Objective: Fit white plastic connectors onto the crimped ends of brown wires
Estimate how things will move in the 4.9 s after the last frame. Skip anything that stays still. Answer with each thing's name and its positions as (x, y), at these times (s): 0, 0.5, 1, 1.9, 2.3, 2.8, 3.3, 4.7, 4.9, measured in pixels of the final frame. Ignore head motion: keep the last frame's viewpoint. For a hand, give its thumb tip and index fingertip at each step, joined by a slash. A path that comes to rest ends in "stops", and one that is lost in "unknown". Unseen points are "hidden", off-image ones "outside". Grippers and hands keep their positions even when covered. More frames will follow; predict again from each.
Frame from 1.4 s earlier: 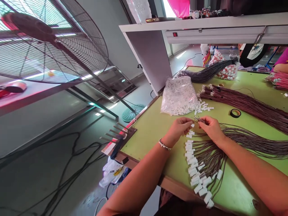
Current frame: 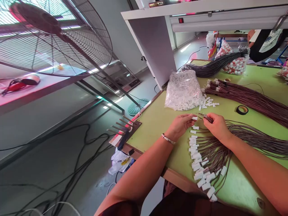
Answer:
bunch of brown wires: (227, 127) (229, 127) (229, 128) (230, 129) (229, 128) (235, 129) (236, 129) (232, 129) (232, 128)
white plastic connector: (195, 118) (197, 119) (200, 121) (201, 122) (201, 122) (196, 127) stops
left hand: (194, 115)/(196, 117) (198, 120)/(197, 119) (201, 122)/(199, 122) (204, 122)/(200, 121) (205, 122)/(202, 122) (196, 122)/(195, 123) (196, 109)/(196, 110) (197, 116)/(196, 119) (198, 116)/(197, 120)
right hand: (205, 120)/(207, 123) (205, 120)/(206, 123) (203, 122)/(205, 124) (204, 122)/(206, 125) (204, 122)/(204, 124) (209, 113)/(209, 114) (210, 116)/(211, 119) (207, 118)/(210, 123) (206, 120)/(209, 124)

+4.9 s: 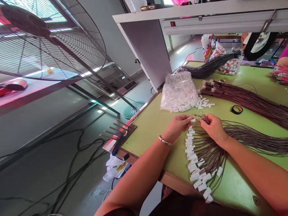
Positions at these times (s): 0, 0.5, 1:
left hand: (194, 118)/(193, 121) (194, 118)/(193, 121) (199, 123)/(196, 123)

